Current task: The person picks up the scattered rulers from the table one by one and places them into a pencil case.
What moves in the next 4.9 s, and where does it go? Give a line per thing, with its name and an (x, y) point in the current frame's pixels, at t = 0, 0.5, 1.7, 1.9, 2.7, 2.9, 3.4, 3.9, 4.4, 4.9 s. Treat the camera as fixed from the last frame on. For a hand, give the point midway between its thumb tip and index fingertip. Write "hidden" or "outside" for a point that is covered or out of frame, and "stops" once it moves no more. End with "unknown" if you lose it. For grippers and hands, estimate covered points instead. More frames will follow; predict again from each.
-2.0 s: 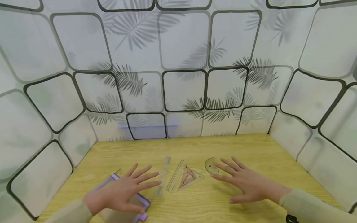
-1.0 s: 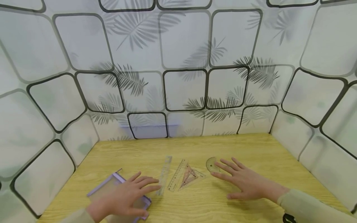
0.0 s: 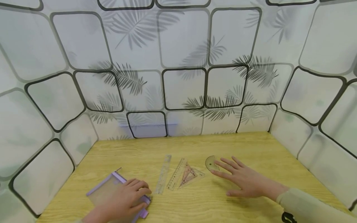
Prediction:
purple-trimmed mesh pencil case: (118, 201) (118, 201) (118, 200) (120, 198) (124, 198) (126, 197) (126, 196) stops
left hand: (150, 198) (146, 201) (143, 199) (144, 200) (145, 210) (146, 211) (145, 212) (140, 212) (138, 210) (134, 211)
right hand: (218, 182) (217, 178) (218, 174) (218, 174) (217, 173) (217, 170) (214, 163) (215, 159) (218, 157) (221, 158)

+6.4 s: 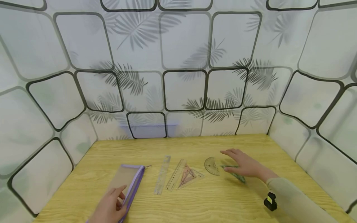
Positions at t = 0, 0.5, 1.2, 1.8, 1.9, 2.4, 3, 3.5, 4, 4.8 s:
purple-trimmed mesh pencil case: (123, 192) (124, 191) (124, 192) (125, 192) (124, 191) (127, 191) (128, 190) (130, 189) stops
left hand: (127, 196) (126, 199) (124, 199) (122, 195) (122, 195) (122, 194) (124, 190) (124, 187) (125, 186) (127, 186)
right hand: (222, 160) (223, 161) (224, 162) (225, 165) (226, 166) (228, 169) (230, 170) (230, 172) (230, 171) (237, 168)

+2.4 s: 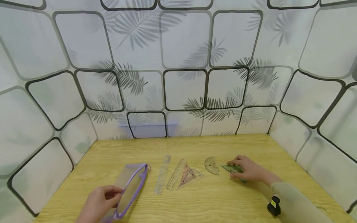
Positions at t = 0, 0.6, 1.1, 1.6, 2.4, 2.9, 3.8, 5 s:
purple-trimmed mesh pencil case: (127, 191) (129, 190) (130, 189) (131, 187) (131, 188) (132, 188) stops
green triangle ruler: (236, 171) (237, 171) (237, 172) (237, 172) (238, 172) (238, 172) (237, 172) (209, 169)
left hand: (123, 194) (124, 190) (124, 187) (125, 185) (128, 186) (128, 187) (133, 189) (132, 189)
right hand: (228, 169) (230, 170) (231, 171) (230, 171) (238, 167) (239, 168) (239, 167) (212, 161)

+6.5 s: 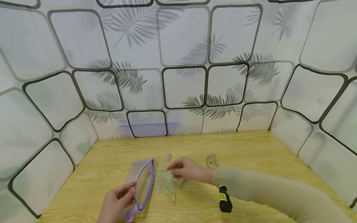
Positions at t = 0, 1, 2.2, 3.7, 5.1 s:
green triangle ruler: (168, 181) (152, 177) (141, 179) stops
right hand: (169, 171) (157, 169) (154, 168) (172, 167) (197, 159)

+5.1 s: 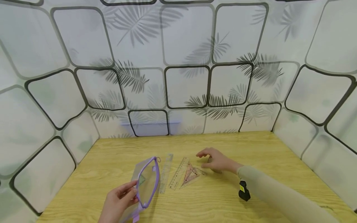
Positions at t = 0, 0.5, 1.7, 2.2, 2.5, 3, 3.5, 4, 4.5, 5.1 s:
purple-trimmed mesh pencil case: (143, 186) (142, 186) (137, 182) stops
green triangle ruler: (142, 180) (140, 178) (136, 175) stops
left hand: (137, 186) (135, 184) (131, 179) stops
right hand: (199, 160) (205, 158) (212, 162) (213, 163) (213, 163) (216, 163) (217, 167) (219, 167) (219, 166) (218, 162)

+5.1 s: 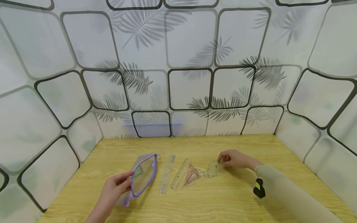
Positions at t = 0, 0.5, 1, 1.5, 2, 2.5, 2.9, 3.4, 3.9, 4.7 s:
translucent semicircular protractor: (215, 168) (213, 167) (208, 165) (201, 165) (196, 166) (189, 164) (182, 164) (174, 162) (169, 162) (159, 165)
right hand: (220, 164) (221, 163) (216, 162) (207, 163) (203, 163) (196, 162) (189, 161) (181, 160) (175, 159) (165, 162)

